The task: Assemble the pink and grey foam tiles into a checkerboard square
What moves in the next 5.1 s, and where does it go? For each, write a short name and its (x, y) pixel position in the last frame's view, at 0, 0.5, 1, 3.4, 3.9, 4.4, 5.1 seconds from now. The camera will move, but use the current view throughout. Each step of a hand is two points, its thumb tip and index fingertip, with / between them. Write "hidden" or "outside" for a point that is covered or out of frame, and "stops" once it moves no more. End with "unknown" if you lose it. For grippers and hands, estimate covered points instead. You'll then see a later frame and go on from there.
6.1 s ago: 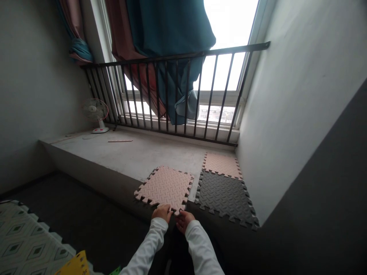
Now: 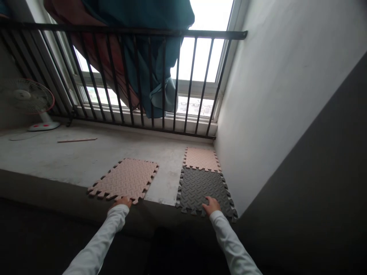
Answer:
grey foam tile: (205, 191) (203, 190) (201, 191) (204, 188) (203, 188) (205, 191) (168, 161)
pink foam tile: (201, 159) (201, 159) (203, 158) (128, 177) (127, 177) stops
left hand: (131, 199)/(127, 202) (183, 171)/(180, 169) (189, 161)/(186, 161) (138, 199)/(142, 193) (138, 204)/(141, 194) outside outside
right hand: (203, 204)/(204, 197) (209, 207)/(213, 191) (209, 211)/(211, 193) (206, 196)/(212, 193) (211, 205)/(213, 198) (231, 208)/(235, 214) (188, 172)/(188, 168)

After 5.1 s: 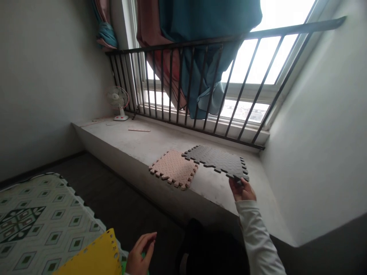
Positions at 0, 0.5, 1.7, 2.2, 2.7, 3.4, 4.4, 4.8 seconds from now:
grey foam tile: (218, 161) (177, 166) hidden hidden (174, 164) (169, 164) (180, 166) (248, 206)
left hand: (154, 240)/(156, 234) (158, 231)/(160, 226) unknown
right hand: (240, 176)/(239, 173) (200, 204)/(197, 204) (229, 219)/(221, 210) (226, 216)/(218, 208) (225, 214)/(217, 207) (222, 211)/(214, 205) (228, 215)/(221, 209) (261, 245)/(257, 240)

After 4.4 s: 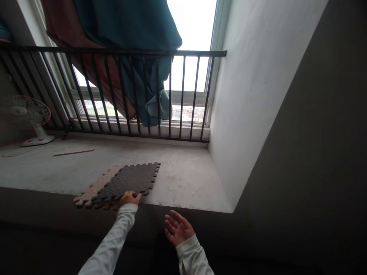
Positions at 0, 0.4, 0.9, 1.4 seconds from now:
grey foam tile: (130, 182) (196, 196) (196, 195) (200, 188)
left hand: (138, 193)/(135, 194) (193, 209)/(193, 202) (181, 220)/(183, 204) (186, 211)/(187, 201)
right hand: (179, 214)/(173, 211) (209, 226)/(207, 224) (213, 231)/(214, 218) (218, 222)/(218, 208)

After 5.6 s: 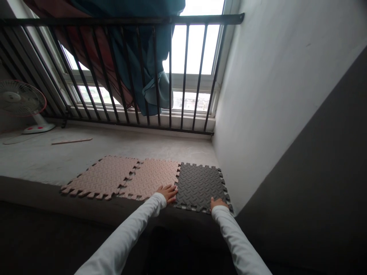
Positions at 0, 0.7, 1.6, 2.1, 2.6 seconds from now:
left hand: (175, 198)/(178, 189) (177, 175)/(181, 171) (184, 172)/(183, 167) (176, 171)/(176, 165) (114, 193)/(113, 192)
right hand: (210, 198)/(215, 201) (212, 208)/(212, 198) (213, 209)/(212, 199) (213, 213)/(213, 199) unknown

